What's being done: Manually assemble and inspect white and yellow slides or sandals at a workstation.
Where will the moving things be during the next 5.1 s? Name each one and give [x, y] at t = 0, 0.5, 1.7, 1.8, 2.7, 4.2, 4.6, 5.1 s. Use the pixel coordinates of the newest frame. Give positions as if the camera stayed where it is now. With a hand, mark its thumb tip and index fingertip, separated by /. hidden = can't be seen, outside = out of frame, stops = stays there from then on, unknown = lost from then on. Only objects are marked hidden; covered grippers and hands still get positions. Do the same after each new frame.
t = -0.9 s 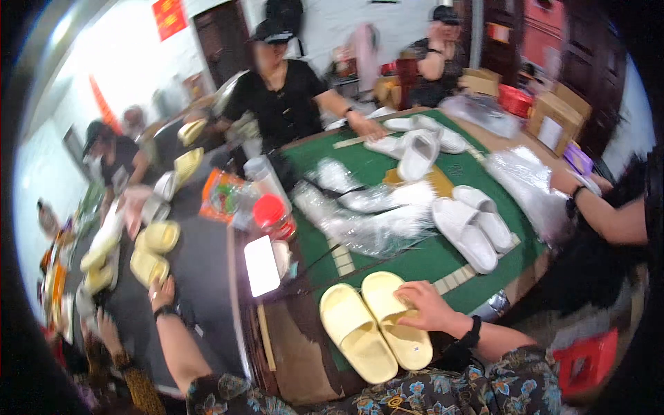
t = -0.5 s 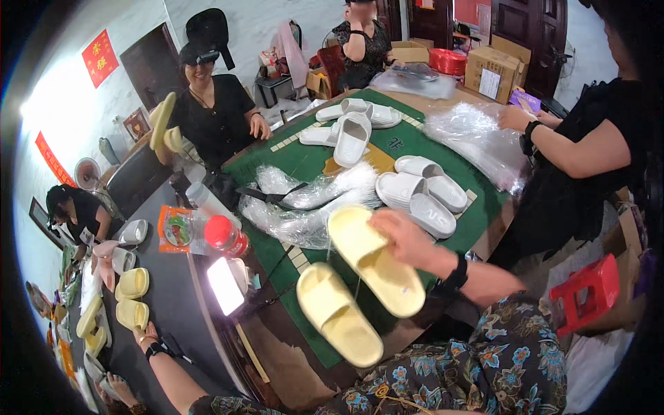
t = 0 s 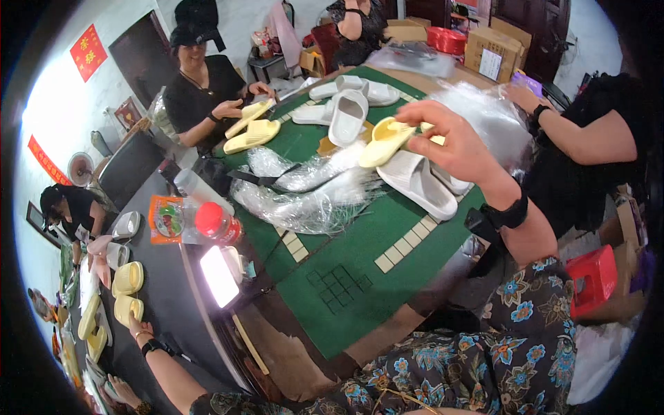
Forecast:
yellow slide sandal: [128, 310] [111, 339] [303, 311] [337, 285] [369, 267] [355, 289] stops
yellow slide sandal: [128, 278] [128, 278] [128, 278] [128, 278] [325, 313] stops
left hand: [128, 310]/[137, 316] [115, 361]/[119, 358] [205, 361]/[195, 330] [260, 314]/[254, 291] [310, 326]/[294, 299] [312, 322]/[298, 307] [317, 319]/[305, 305] [319, 317]/[309, 304]
right hand: [411, 146]/[401, 122] [384, 276]/[335, 221] [343, 289]/[304, 222] [355, 275]/[319, 233] [385, 252]/[378, 240] [350, 203]/[347, 193] [360, 198]/[360, 196] [367, 196]/[366, 193]

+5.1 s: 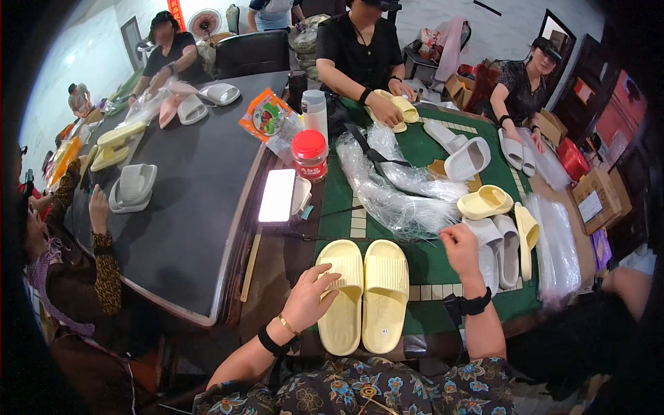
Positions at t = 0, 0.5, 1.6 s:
left hand: [334, 293]/[337, 277] [352, 291]/[357, 274] unknown
right hand: [447, 233]/[447, 231] [446, 244]/[448, 241] [443, 247]/[444, 248]

